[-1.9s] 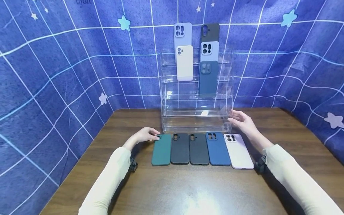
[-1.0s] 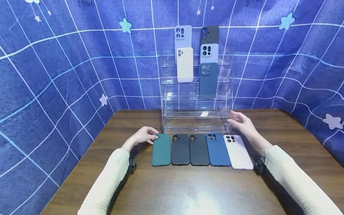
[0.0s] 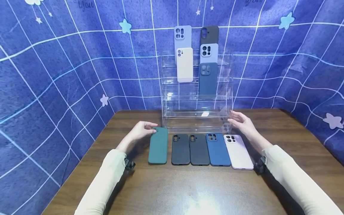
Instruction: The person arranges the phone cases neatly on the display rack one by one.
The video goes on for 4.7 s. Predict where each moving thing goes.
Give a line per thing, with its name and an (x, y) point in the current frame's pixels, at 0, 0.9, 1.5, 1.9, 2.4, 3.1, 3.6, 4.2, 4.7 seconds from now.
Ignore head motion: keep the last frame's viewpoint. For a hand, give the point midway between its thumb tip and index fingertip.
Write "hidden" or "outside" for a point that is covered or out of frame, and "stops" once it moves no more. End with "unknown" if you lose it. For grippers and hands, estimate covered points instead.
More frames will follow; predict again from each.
green phone case: (159, 145) (163, 143) (163, 131) (162, 129) (165, 118) (171, 96) (175, 83) (178, 78) (182, 83)
left hand: (153, 128) (155, 126) (154, 120) (152, 116) (155, 104) (159, 81) (161, 70) (165, 66) (172, 71)

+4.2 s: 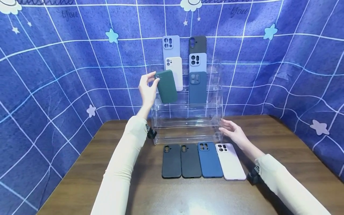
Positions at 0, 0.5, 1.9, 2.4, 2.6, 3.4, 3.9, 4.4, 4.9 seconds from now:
green phone case: (167, 87) (172, 92) stops
left hand: (153, 75) (161, 80) (147, 96) (148, 101) (148, 106) (160, 131) (163, 144) (162, 148) (161, 151)

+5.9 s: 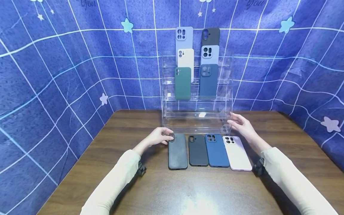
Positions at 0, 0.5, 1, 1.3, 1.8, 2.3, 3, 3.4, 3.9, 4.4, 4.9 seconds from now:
black phone case: (177, 151) (178, 144) (176, 141) (179, 137) (185, 124) (193, 109) (200, 96) (201, 98) (206, 100) stops
left hand: (169, 136) (169, 126) (170, 122) (171, 118) (175, 108) (182, 92) (188, 83) (192, 84) (197, 87) (192, 90) (187, 98)

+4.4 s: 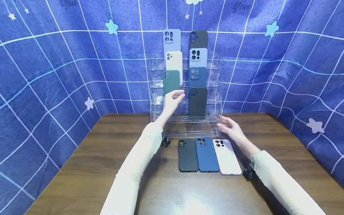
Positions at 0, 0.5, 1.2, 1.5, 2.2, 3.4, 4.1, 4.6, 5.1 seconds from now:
black phone case: (188, 155) (188, 155) (188, 155) (188, 155) (188, 155) (185, 158) (185, 160) (181, 158) (178, 153)
left hand: (181, 93) (176, 101) (176, 118) (178, 126) (180, 140) (175, 142) (173, 148) (171, 144) (171, 136)

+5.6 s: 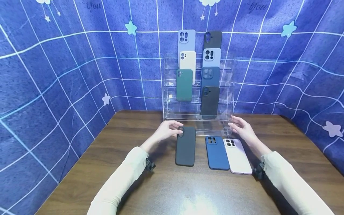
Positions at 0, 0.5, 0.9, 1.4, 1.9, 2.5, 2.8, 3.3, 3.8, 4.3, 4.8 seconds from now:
black phone case: (186, 146) (183, 140) (182, 128) (183, 112) (182, 99) stops
left hand: (179, 128) (176, 122) (172, 110) (171, 95) (170, 84) (172, 85) (174, 88) (170, 89) (176, 98) (167, 103) (156, 105)
right hand: (227, 120) (227, 120) (227, 120) (227, 120) (227, 120) (227, 120) (227, 120) (228, 120) (227, 120) (227, 120) (230, 134)

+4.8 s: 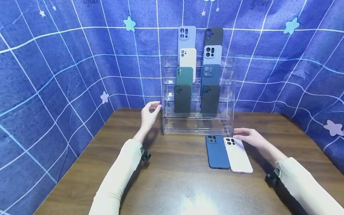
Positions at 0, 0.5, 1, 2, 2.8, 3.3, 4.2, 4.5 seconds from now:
pale pink phone case: (238, 155) (238, 155) (238, 156) (239, 152) (231, 134) (218, 123) (195, 114) (190, 115)
left hand: (156, 104) (159, 111) (161, 114) stops
right hand: (230, 133) (233, 141) (232, 146) (238, 136) (233, 118) (223, 110) (200, 101) (194, 101)

